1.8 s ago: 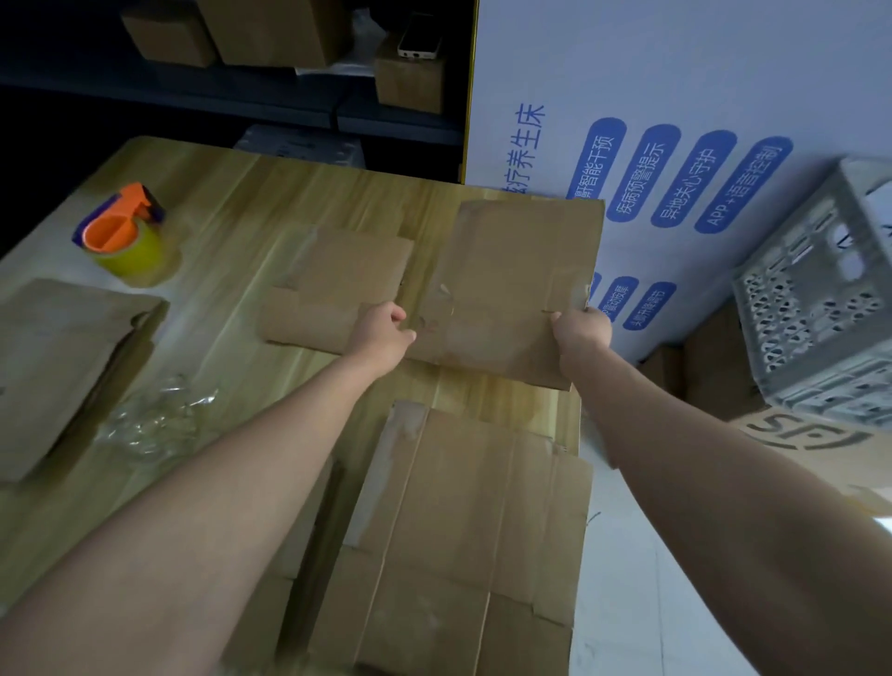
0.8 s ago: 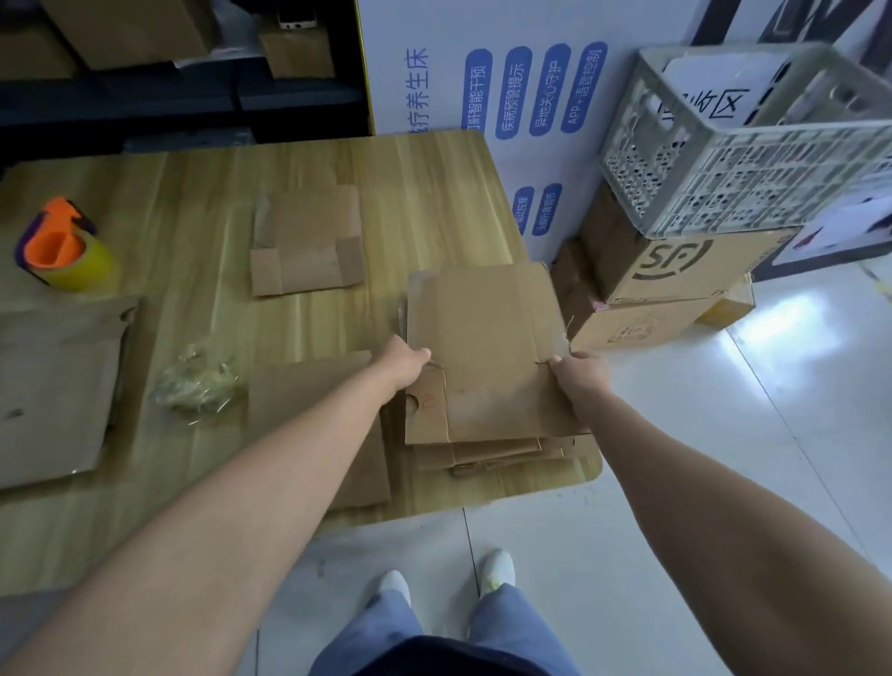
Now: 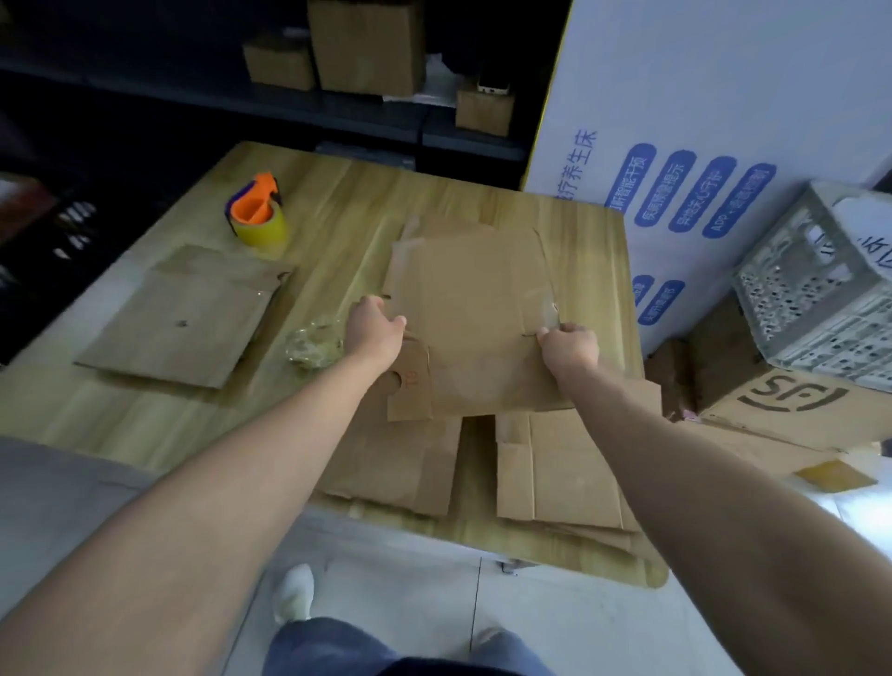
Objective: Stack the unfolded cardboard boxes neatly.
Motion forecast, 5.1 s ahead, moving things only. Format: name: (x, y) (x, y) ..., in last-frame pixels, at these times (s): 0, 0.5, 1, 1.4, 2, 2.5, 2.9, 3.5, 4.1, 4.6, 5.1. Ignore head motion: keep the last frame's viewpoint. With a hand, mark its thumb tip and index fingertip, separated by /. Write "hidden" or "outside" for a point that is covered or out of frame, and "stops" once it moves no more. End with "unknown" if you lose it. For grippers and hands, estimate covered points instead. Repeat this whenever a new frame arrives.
flattened cardboard box with thumb notch: (471, 323) (222, 284) (185, 309) (188, 304) (348, 262) (575, 357) (684, 415) (707, 438) (709, 444) (700, 445) (714, 440)
large creased flattened cardboard box: (571, 467) (571, 467) (571, 467) (571, 467) (571, 467) (571, 467) (576, 439) (633, 460) (653, 478) (656, 477) (657, 466)
plain flattened cardboard box: (188, 315) (188, 315) (188, 315) (225, 394) (369, 374) (575, 466) (726, 540) (756, 552) (764, 557) (756, 555) (776, 554)
left hand: (398, 313)/(378, 300) (132, 274)/(117, 269) (126, 299)/(103, 300) (145, 292)/(137, 311) (303, 233)/(287, 241) (521, 326)/(486, 341) (534, 414)/(499, 403) (549, 451)/(510, 404) (549, 467)/(499, 442) (578, 454)/(511, 438) (582, 454)/(522, 434)
right hand: (543, 327)/(549, 327) (289, 288)/(308, 294) (238, 326)/(266, 336) (213, 295)/(255, 317) (383, 257)/(410, 287) (629, 356)/(642, 375) (743, 405)/(760, 425) (766, 425)/(772, 441) (769, 433)/(773, 440) (758, 433)/(772, 437) (768, 430)/(776, 438)

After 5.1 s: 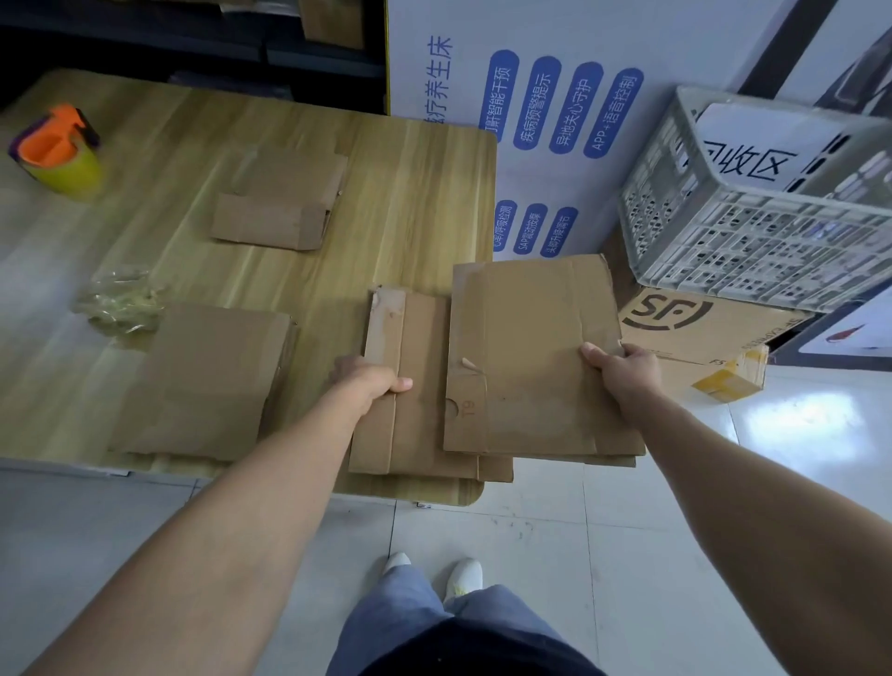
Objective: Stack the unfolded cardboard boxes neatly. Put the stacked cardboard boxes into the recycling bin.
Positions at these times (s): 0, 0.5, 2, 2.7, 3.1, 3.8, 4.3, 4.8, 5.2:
flattened cardboard box with thumb notch: (538, 358) (580, 342) outside hidden hidden hidden hidden hidden hidden
large creased flattened cardboard box: (422, 386) (417, 344) (802, 117) (865, 124) (842, 100) (843, 127) (767, 194) (712, 223) (703, 231)
plain flattened cardboard box: (592, 460) (623, 451) hidden hidden hidden hidden hidden hidden hidden
left hand: (409, 385)/(358, 372) (388, 327)/(355, 321) (824, 77)/(802, 89) outside/(813, 103) (863, 92)/(816, 109) (847, 112)/(802, 134) (758, 168)/(720, 185) (694, 202)/(657, 210) (684, 214)/(651, 218)
right hand: (580, 343)/(596, 351) (633, 329)/(650, 345) outside outside outside outside (827, 172)/(817, 190) (760, 201)/(757, 218) (745, 219)/(745, 228)

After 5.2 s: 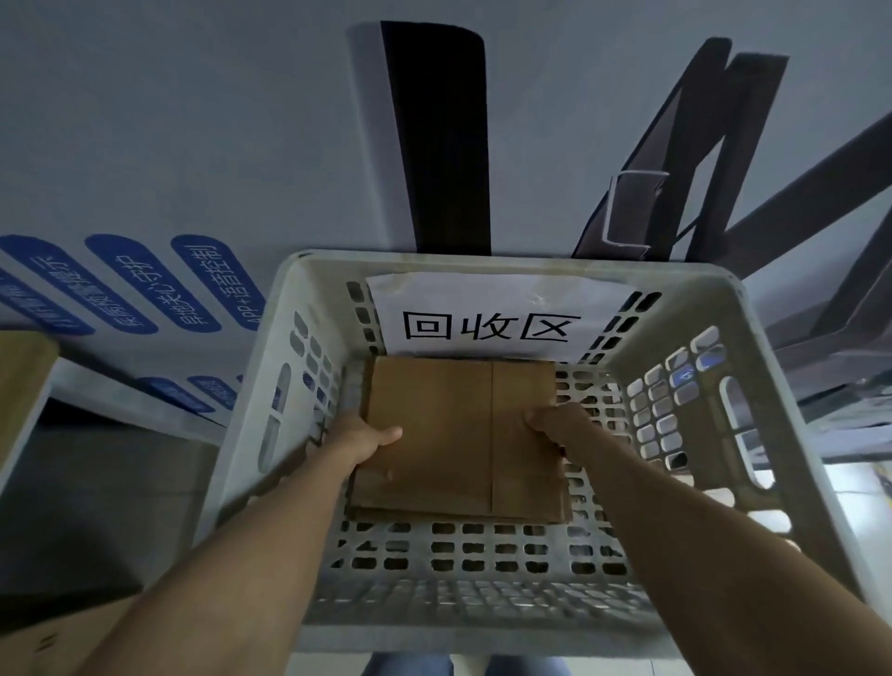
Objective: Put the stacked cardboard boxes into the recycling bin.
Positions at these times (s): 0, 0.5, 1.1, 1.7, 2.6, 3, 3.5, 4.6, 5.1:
left hand: (405, 430)/(373, 421) (401, 431)/(371, 428) (400, 394)/(392, 388) unknown
right hand: (523, 414)/(536, 417) (529, 414)/(547, 421) (561, 380)/(566, 382) unknown

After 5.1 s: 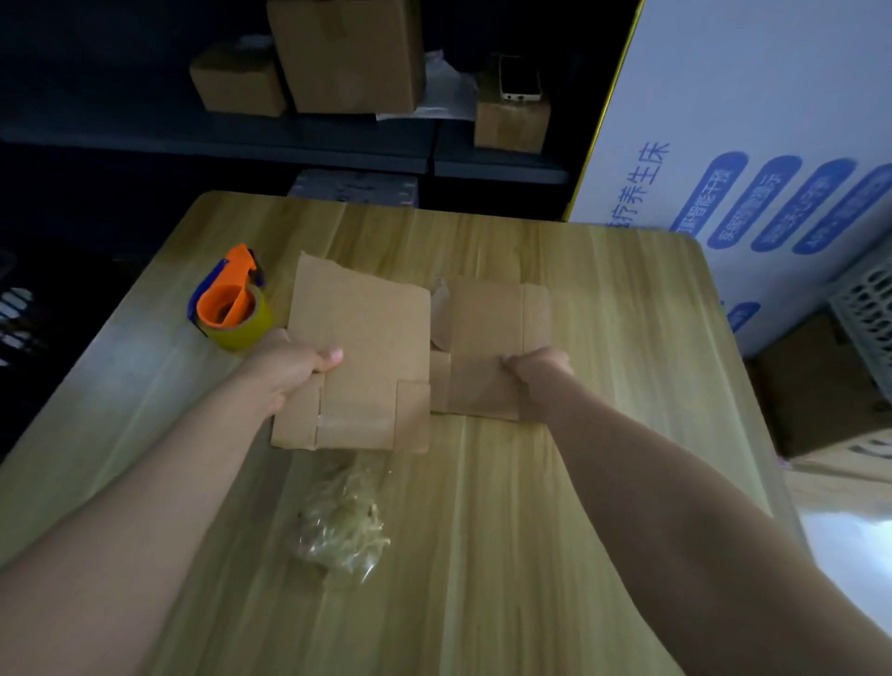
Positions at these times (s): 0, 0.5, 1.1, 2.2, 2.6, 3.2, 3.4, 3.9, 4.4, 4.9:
medium flattened cardboard box: (358, 355) (397, 297) (800, 284) outside outside outside outside outside outside outside
small flattened cardboard box: (488, 348) (528, 302) outside outside outside outside outside outside outside outside
left hand: (346, 352)/(316, 344) (375, 278)/(350, 280) (853, 273)/(834, 273) outside outside outside outside outside outside outside
right hand: (496, 355)/(532, 368) (560, 307)/(562, 316) outside outside outside outside outside outside outside outside

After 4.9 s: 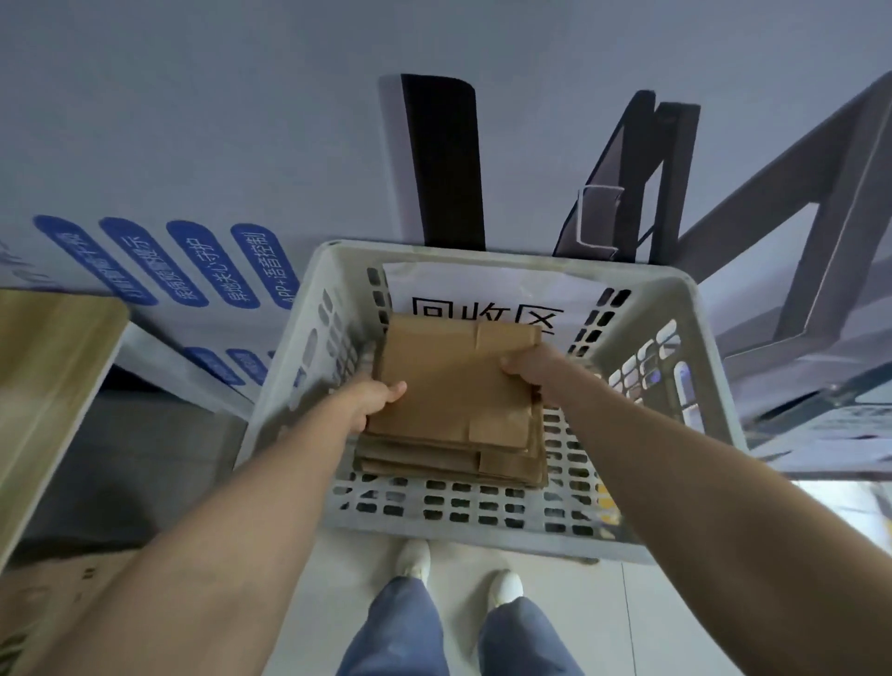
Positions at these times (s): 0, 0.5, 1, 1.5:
left hand: (407, 381)/(386, 382) (413, 387)/(388, 373) (411, 391)/(398, 385) (415, 380)/(390, 362)
right hand: (497, 360)/(506, 359) (498, 377)/(518, 372) (491, 385)/(511, 388) (500, 388)/(520, 397)

